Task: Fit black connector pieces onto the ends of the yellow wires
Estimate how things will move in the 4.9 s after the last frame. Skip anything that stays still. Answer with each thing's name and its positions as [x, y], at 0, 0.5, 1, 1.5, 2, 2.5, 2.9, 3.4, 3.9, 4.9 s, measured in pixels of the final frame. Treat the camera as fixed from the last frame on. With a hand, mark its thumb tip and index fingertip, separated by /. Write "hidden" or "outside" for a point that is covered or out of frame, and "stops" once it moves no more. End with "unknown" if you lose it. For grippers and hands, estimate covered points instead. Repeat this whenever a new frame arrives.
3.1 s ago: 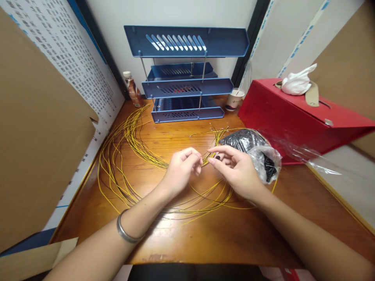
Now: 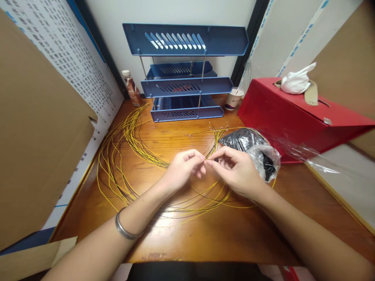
right hand: [208, 162]/[208, 163] [212, 155]/[207, 152] [206, 159]/[204, 166] [207, 161]/[206, 166] [208, 160]/[207, 163] [210, 161]/[208, 164] [209, 160]/[209, 163] [208, 158]/[207, 165] [207, 160]/[208, 167] [216, 155]/[209, 154]

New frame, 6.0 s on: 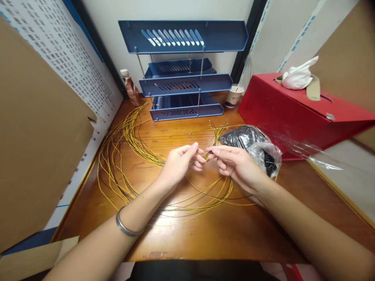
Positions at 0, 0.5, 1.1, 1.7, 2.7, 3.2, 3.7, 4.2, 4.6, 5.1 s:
left hand: [201, 144]/[203, 154] [202, 150]/[200, 150] [206, 152]/[203, 159] [207, 153]/[203, 160] [207, 152]/[203, 159] [202, 151]/[204, 156] stops

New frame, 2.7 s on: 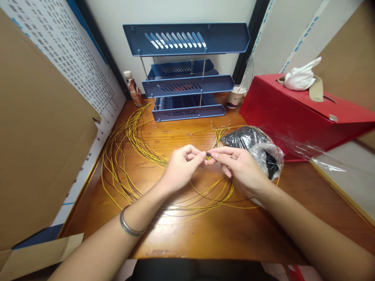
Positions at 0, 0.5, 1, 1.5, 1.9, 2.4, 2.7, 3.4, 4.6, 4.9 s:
left hand: [209, 153]/[205, 160] [204, 151]/[206, 156] [203, 153]/[203, 150] [203, 151]/[204, 154] [203, 153]/[203, 149] [204, 153]/[202, 157] [205, 154]/[203, 158] [206, 155]/[203, 160] stops

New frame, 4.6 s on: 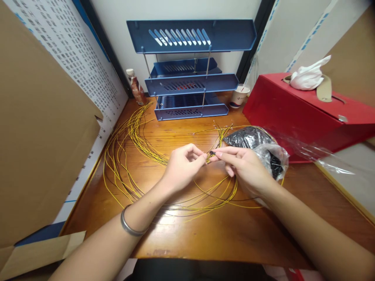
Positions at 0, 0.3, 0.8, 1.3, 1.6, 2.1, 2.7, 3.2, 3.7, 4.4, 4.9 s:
single yellow wire: [243, 207] [243, 207] [243, 206] [243, 207] [243, 207] [243, 207] [243, 207] [245, 208] [245, 208] [247, 216] [249, 215]
left hand: [208, 156]/[204, 161] [208, 156]/[204, 161] [207, 157]/[203, 162] [207, 157]/[202, 162] [208, 159]/[202, 163] [206, 160]/[203, 164] [206, 159]/[203, 163] [211, 155]/[207, 159] [212, 157]/[207, 162] [213, 160]/[212, 164] [213, 154]/[214, 156]
right hand: [215, 153]/[211, 153] [214, 153]/[211, 154] [214, 155]/[210, 154] [214, 154]/[210, 154] [214, 155]/[210, 154] [214, 155]/[210, 155] [214, 154]/[210, 152] [213, 157]/[210, 154] [213, 155]/[213, 159] [214, 154]/[213, 163] [212, 157]/[207, 155]

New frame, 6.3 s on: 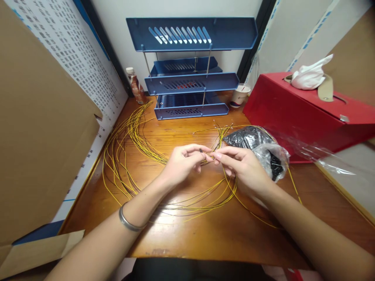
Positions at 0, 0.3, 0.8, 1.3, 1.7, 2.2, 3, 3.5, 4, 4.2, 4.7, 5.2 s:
left hand: [207, 155]/[209, 153] [202, 155]/[202, 153] [207, 148]/[206, 158] [213, 155]/[211, 158] [213, 154]/[213, 157] [212, 152]/[214, 156] [213, 153]/[214, 158] [215, 154]/[208, 158] [213, 152]/[209, 155] [211, 149]/[205, 153] [215, 156]/[216, 154] [214, 155]/[210, 157]
right hand: [213, 155]/[210, 159] [209, 159]/[207, 165] [209, 158]/[208, 164] [209, 160]/[205, 165] [210, 159]/[208, 162] [209, 159]/[209, 165] [209, 159]/[207, 163] [208, 161]/[208, 167] [208, 160]/[209, 166] [208, 161]/[209, 167] [209, 158]/[210, 166] [208, 161]/[208, 164]

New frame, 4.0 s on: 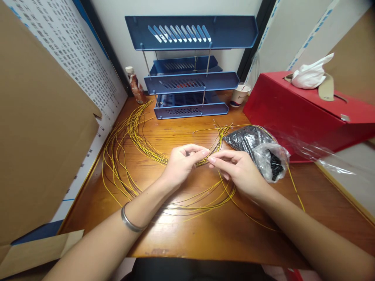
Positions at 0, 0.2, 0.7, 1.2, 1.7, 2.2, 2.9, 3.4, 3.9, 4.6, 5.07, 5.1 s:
left hand: [212, 151]/[209, 155] [210, 148]/[205, 152] [214, 155]/[216, 154] [214, 154]/[210, 157] [214, 156]/[210, 152] [213, 153]/[210, 156] [205, 145]/[205, 150] [214, 152]/[209, 157] [210, 143]/[204, 156] [211, 151]/[212, 154] stops

